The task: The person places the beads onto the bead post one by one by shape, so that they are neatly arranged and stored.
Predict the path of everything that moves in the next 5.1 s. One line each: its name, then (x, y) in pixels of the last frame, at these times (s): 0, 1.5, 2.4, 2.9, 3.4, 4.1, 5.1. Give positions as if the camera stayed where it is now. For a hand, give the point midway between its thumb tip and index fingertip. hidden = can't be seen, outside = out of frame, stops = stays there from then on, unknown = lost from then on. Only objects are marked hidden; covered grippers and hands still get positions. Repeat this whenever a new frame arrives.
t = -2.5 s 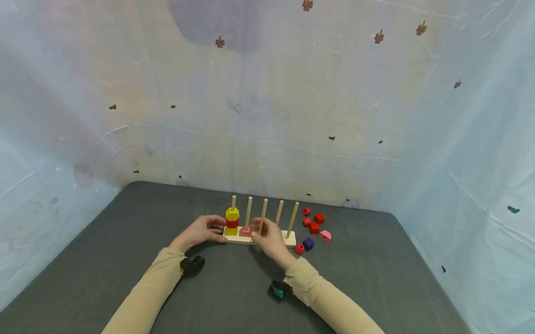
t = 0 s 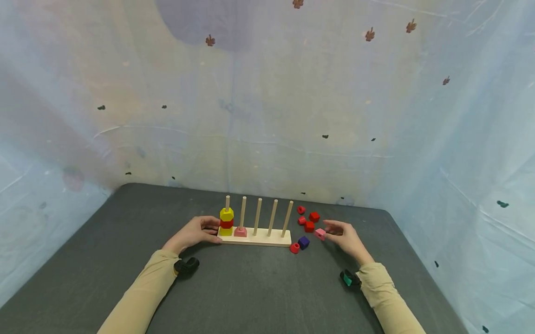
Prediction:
pink trapezoid bead: (320, 234) (322, 227) (289, 191) (261, 191) (245, 196) (244, 196) (242, 222)
right hand: (321, 230) (319, 228) (287, 191) (258, 191) (242, 197) (239, 197) (242, 220)

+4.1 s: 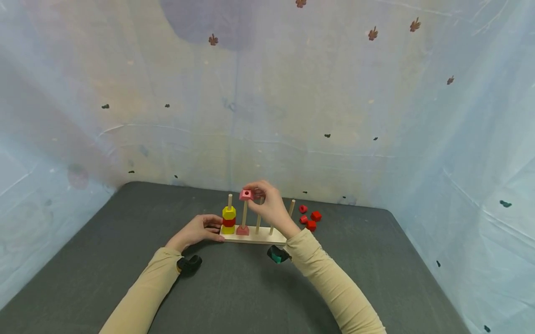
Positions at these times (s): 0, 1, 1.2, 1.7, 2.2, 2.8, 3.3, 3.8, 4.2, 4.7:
pink trapezoid bead: (247, 195) (244, 221) stops
right hand: (241, 196) (244, 218) (244, 223) (243, 226) (245, 226) (254, 226) (283, 238) (295, 247) (293, 246) (293, 251)

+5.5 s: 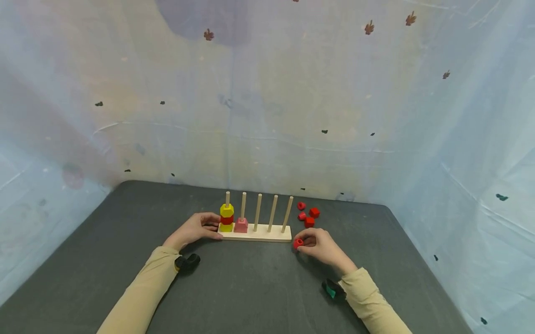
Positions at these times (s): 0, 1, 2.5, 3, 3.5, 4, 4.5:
red rounded bead: (298, 243) (289, 188) (260, 196) (259, 208) (256, 224) (255, 229) (255, 230)
right hand: (293, 245) (285, 190) (255, 196) (255, 207) (253, 225) (254, 228) (261, 226)

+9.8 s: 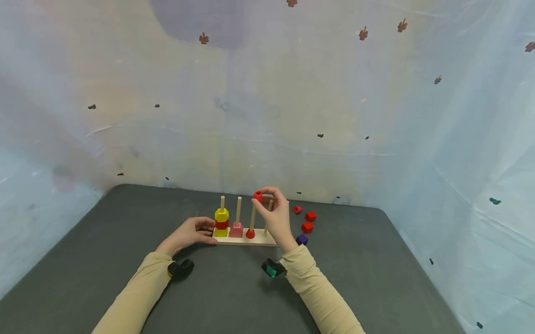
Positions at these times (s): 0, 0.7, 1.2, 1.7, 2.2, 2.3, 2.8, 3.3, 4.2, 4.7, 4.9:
red rounded bead: (258, 197) (256, 201) (255, 205) (253, 224) (251, 229) stops
right hand: (252, 197) (249, 201) (251, 203) (249, 221) (249, 229) (250, 229) (250, 229) (250, 229) (303, 215) (305, 196) (305, 199)

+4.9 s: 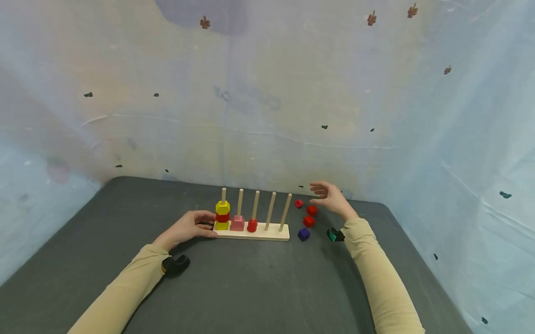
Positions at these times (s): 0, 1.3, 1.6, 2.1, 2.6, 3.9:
red rounded bead: (299, 203) (300, 209) (301, 207) (305, 203) (309, 202) (267, 185)
right hand: (307, 193) (297, 208) (296, 207) (298, 204) (303, 204) (262, 186)

